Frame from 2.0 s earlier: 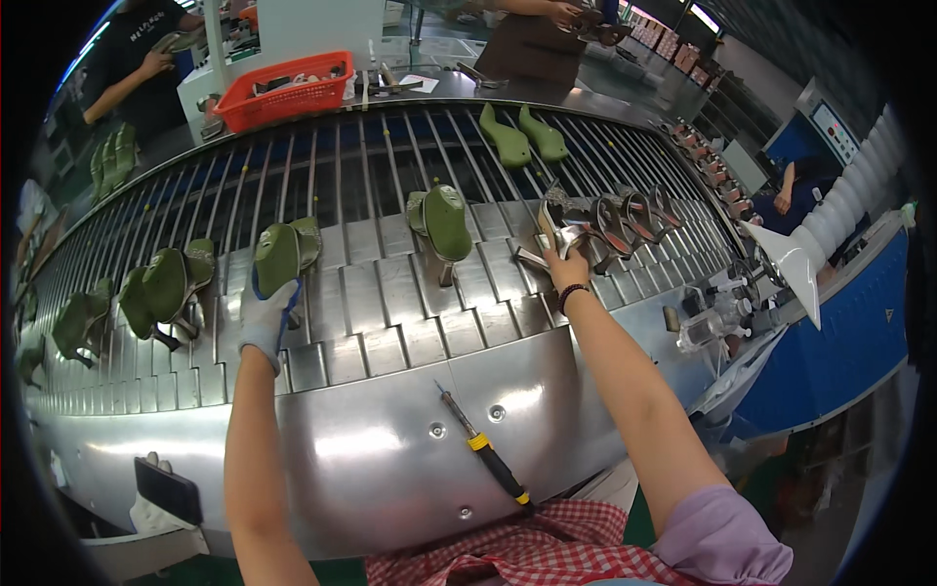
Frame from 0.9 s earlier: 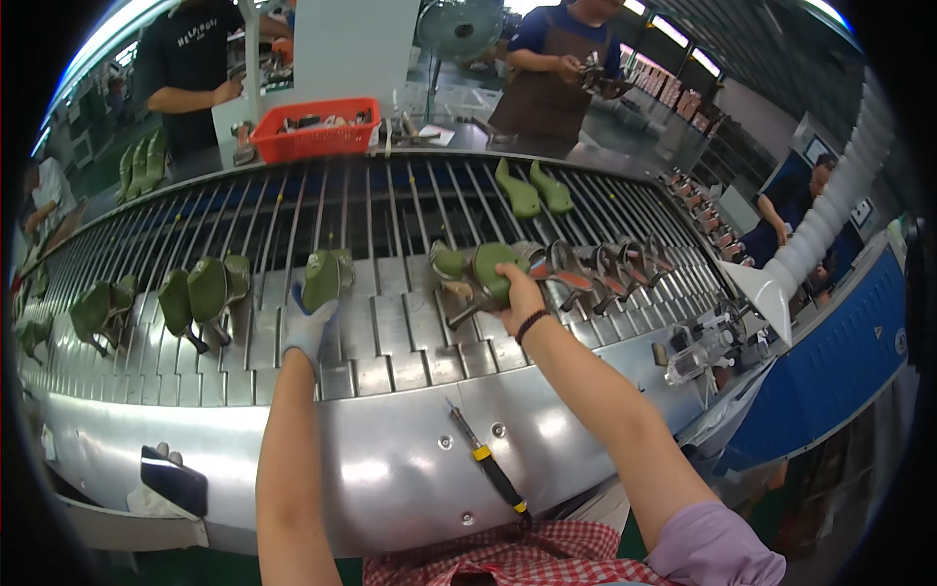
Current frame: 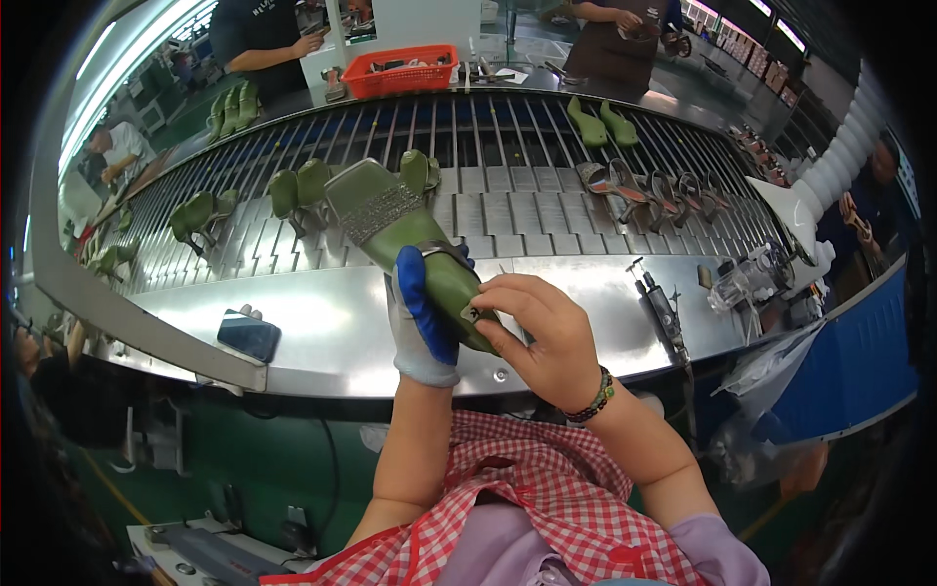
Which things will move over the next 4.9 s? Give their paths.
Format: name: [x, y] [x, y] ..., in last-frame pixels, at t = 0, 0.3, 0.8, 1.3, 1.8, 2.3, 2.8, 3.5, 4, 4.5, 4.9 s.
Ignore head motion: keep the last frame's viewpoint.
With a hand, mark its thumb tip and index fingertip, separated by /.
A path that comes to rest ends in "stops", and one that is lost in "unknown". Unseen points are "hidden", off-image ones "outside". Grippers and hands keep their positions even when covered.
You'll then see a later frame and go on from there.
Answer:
silver high-heeled sandal: [392, 227] [388, 238] [398, 246] [404, 245] [435, 252] [448, 265] [426, 268] [484, 360] [491, 369] [487, 375] [479, 379]
green plastic shoe last: [414, 252] [413, 266] [422, 278] [417, 276] [445, 287] [458, 301] [444, 299] [449, 381] [447, 400] [446, 403] [435, 412]
left hand: [404, 253]/[430, 242] [409, 280]/[424, 261] [433, 305]/[433, 278] [449, 303]/[437, 280] [444, 305]/[470, 301] [462, 307]/[493, 305] [455, 317]/[472, 308] [447, 350]/[542, 340] [457, 370]/[581, 379] [451, 380]/[574, 396] [442, 382]/[565, 403]
right hand: [486, 326]/[486, 302] [501, 363]/[504, 346] [508, 401]/[515, 379] [511, 392]/[519, 380] [527, 405]/[529, 392] [541, 407]/[553, 387] [524, 401]/[538, 393] [592, 318]/[590, 307] [585, 346]/[567, 331] [568, 347]/[559, 320] [570, 368]/[549, 302]

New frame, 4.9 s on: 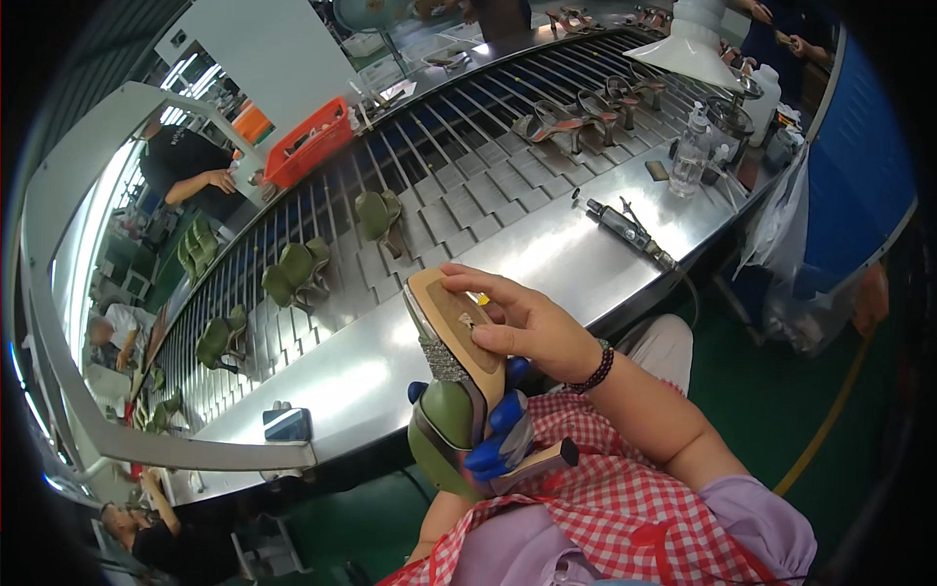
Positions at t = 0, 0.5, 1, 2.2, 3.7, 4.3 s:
silver high-heeled sandal: [473, 369] [471, 370] [469, 367] [377, 278] [332, 311] [320, 376]
green plastic shoe last: [444, 413] [445, 414] [445, 407] [451, 301] [384, 346] [474, 223]
left hand: [404, 387]/[511, 362] [404, 388]/[505, 377] [412, 385]/[503, 387] [317, 329]/[344, 347] [315, 341]/[323, 338] [289, 406]/[301, 417]
right hand: [479, 333]/[445, 286] [471, 338]/[439, 289] [464, 327]/[438, 282] [448, 393]/[444, 342] [435, 441]/[404, 391] [464, 247]/[465, 250]

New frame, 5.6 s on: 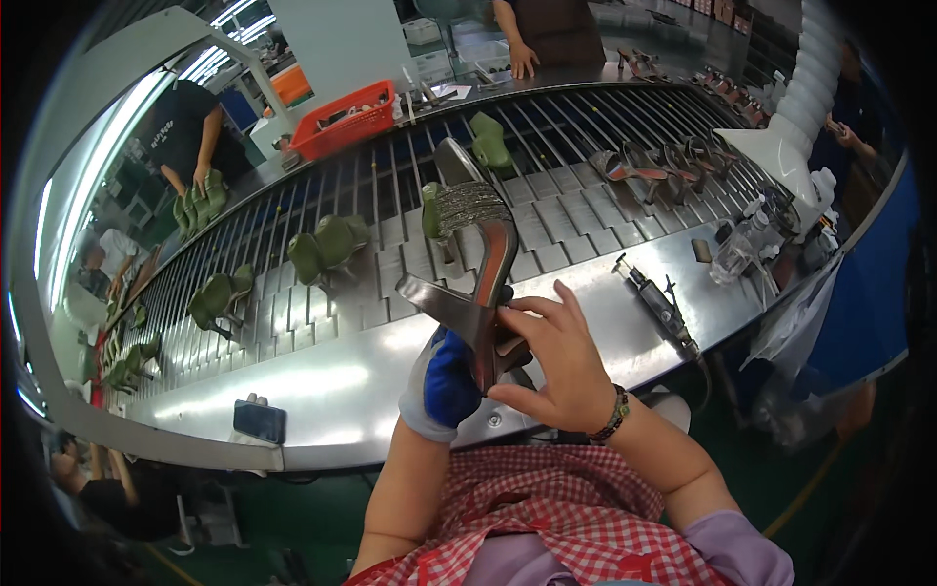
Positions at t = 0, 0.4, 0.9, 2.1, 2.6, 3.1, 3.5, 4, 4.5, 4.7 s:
silver high-heeled sandal: [483, 271] [478, 260] [497, 243] [521, 194] stops
silver high-heeled sandal: [444, 234] [444, 234] [444, 234] [463, 228] [365, 193] [358, 304] [368, 329] [383, 333] [403, 331] [435, 337]
green plastic shoe last: [433, 209] [433, 209] [433, 209] [455, 213] [363, 216] [370, 342] [382, 368] [399, 378] [416, 381] [420, 395]
left hand: [474, 327]/[494, 301] [450, 300]/[485, 277] [472, 256]/[507, 251] [436, 193]/[460, 197] [365, 215]/[381, 203] [331, 374]/[383, 345] [371, 392]/[385, 366] [405, 406]/[376, 366] [396, 402]/[413, 371] [407, 388]/[455, 379]
right hand: [502, 382]/[514, 308] [580, 334]/[582, 321] [580, 336]/[579, 331] [580, 338]/[579, 334] [576, 335]/[574, 332] [516, 383]/[507, 366] [454, 455]/[439, 441] [477, 468]/[485, 459] [481, 486]/[490, 480] [531, 443]/[533, 436]

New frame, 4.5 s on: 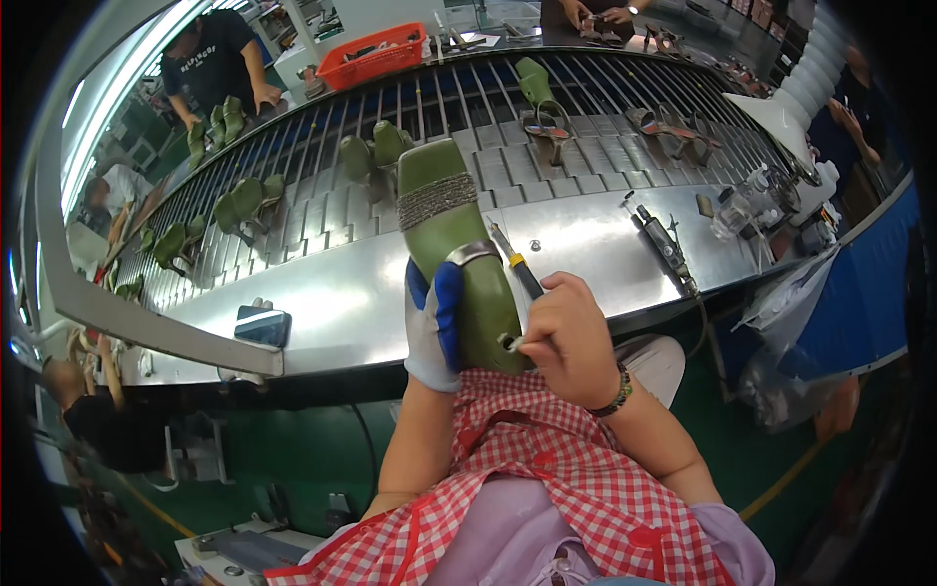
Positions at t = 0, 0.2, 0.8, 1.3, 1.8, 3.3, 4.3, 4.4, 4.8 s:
silver high-heeled sandal: [444, 214] [470, 228] [518, 294] [504, 269] [434, 193] [447, 240] [455, 260] [453, 248] [461, 221]
green plastic shoe last: [458, 249] [456, 273] [471, 318] [456, 299] [468, 233] [491, 272] [500, 291] [495, 283] [491, 260]
left hand: [441, 262]/[454, 244] [447, 259]/[489, 261] [498, 304]/[568, 316] [459, 284]/[521, 278] [441, 285]/[390, 220] [385, 252]/[427, 231] [391, 264]/[431, 230] [397, 261]/[430, 237] [399, 222]/[399, 272]
right hand: [524, 340]/[534, 330] [577, 289]/[577, 286] [550, 252]/[547, 214] [552, 262]/[536, 228] [499, 331]/[496, 286] [487, 361]/[511, 296] [510, 408]/[496, 318] [514, 400]/[497, 308] [492, 380]/[462, 325]

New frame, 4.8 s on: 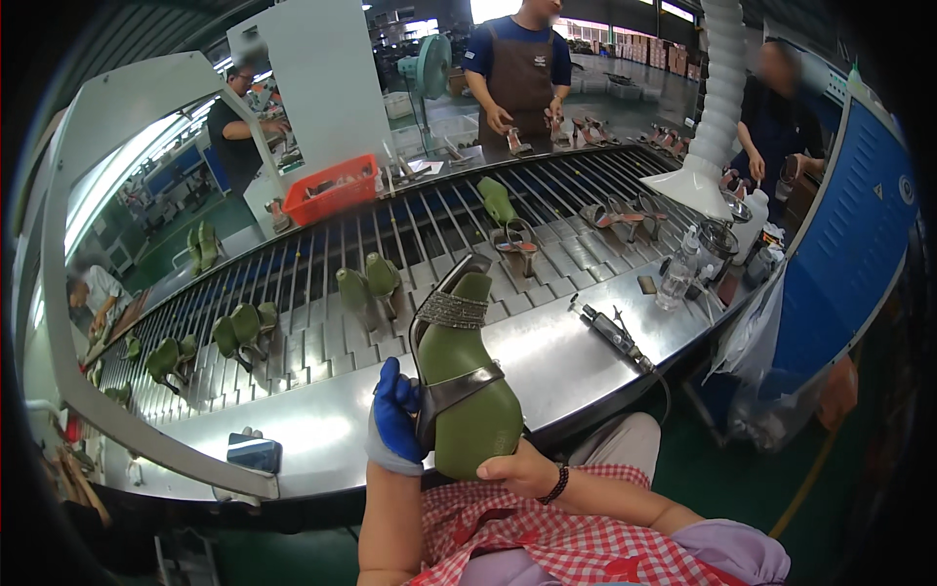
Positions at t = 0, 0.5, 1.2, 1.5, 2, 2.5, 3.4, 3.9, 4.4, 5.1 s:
silver high-heeled sandal: [436, 352] [408, 357] [356, 419] [356, 425] [344, 415] [341, 415] [327, 417] [304, 401] [332, 403] [337, 404]
green plastic shoe last: [466, 378] [448, 368] [480, 340] [484, 309] [455, 222] stops
left hand: [387, 358]/[393, 397] [372, 353]/[375, 389] [309, 420]/[321, 444] [313, 435]/[322, 442] [348, 457]/[326, 443] [344, 451]/[330, 445] [331, 440]/[315, 435] [308, 420]/[324, 409] [324, 417]/[347, 404] [322, 415]/[343, 404]
right hand: [480, 469]/[449, 432] [464, 454]/[441, 439] [503, 371]/[488, 369] [487, 312]/[486, 317] [485, 336]/[487, 313] [533, 379]/[528, 374] [516, 381]/[513, 378] [518, 380]/[514, 377] [532, 381]/[525, 379] [586, 515]/[582, 517]

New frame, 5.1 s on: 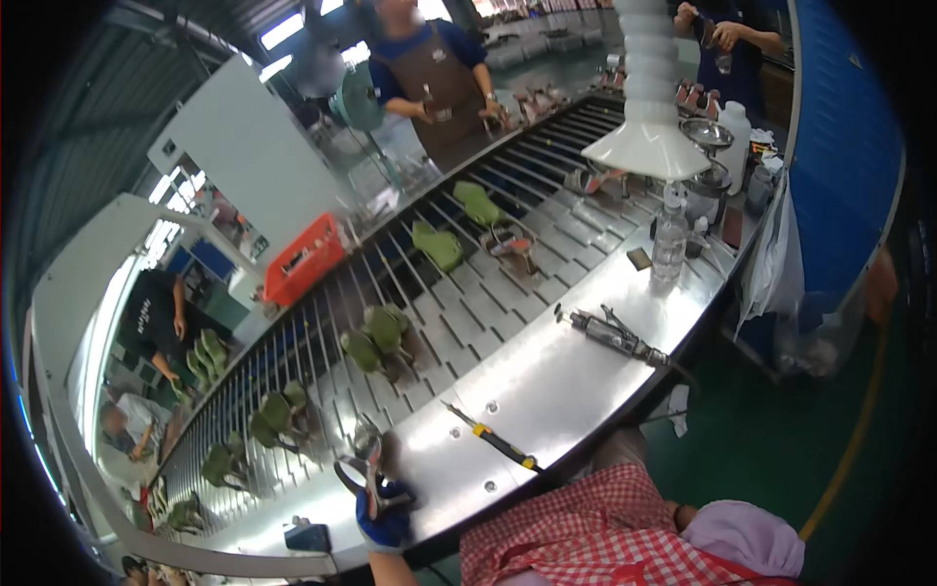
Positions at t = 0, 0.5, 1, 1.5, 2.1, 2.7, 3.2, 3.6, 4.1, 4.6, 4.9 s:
silver high-heeled sandal: [372, 476] [384, 473] [382, 464] [376, 462] [393, 461] [512, 336] [498, 268] [480, 265] stops
high-heeled sandal on a green last: [362, 352] [362, 352] [362, 352] [362, 352] [362, 352] [362, 352] [362, 352] [362, 352] [392, 323] [362, 423] [386, 488]
yellow and black soldering iron: [493, 439] [493, 439] [493, 439] [493, 439] [493, 439] [493, 439] [493, 439] [493, 439] [548, 380] stops
left hand: [359, 492]/[377, 475] [374, 486]/[395, 474] [403, 481]/[397, 472] [414, 479]/[407, 464] [400, 486]/[410, 447] [500, 431]/[452, 405] [379, 413]/[347, 402] [409, 345]/[382, 342] [403, 320]/[392, 321] [356, 439]/[358, 427] [416, 511]/[382, 508]
right hand: [652, 498]/[650, 500] [667, 482]/[666, 488] [675, 471]/[675, 481] [705, 433]/[703, 439] [548, 481]/[531, 471] [541, 366]/[537, 372] [517, 274]/[527, 265] [520, 435]/[517, 405] [564, 404]/[566, 384] [560, 377]/[568, 348] [433, 313]/[436, 290]

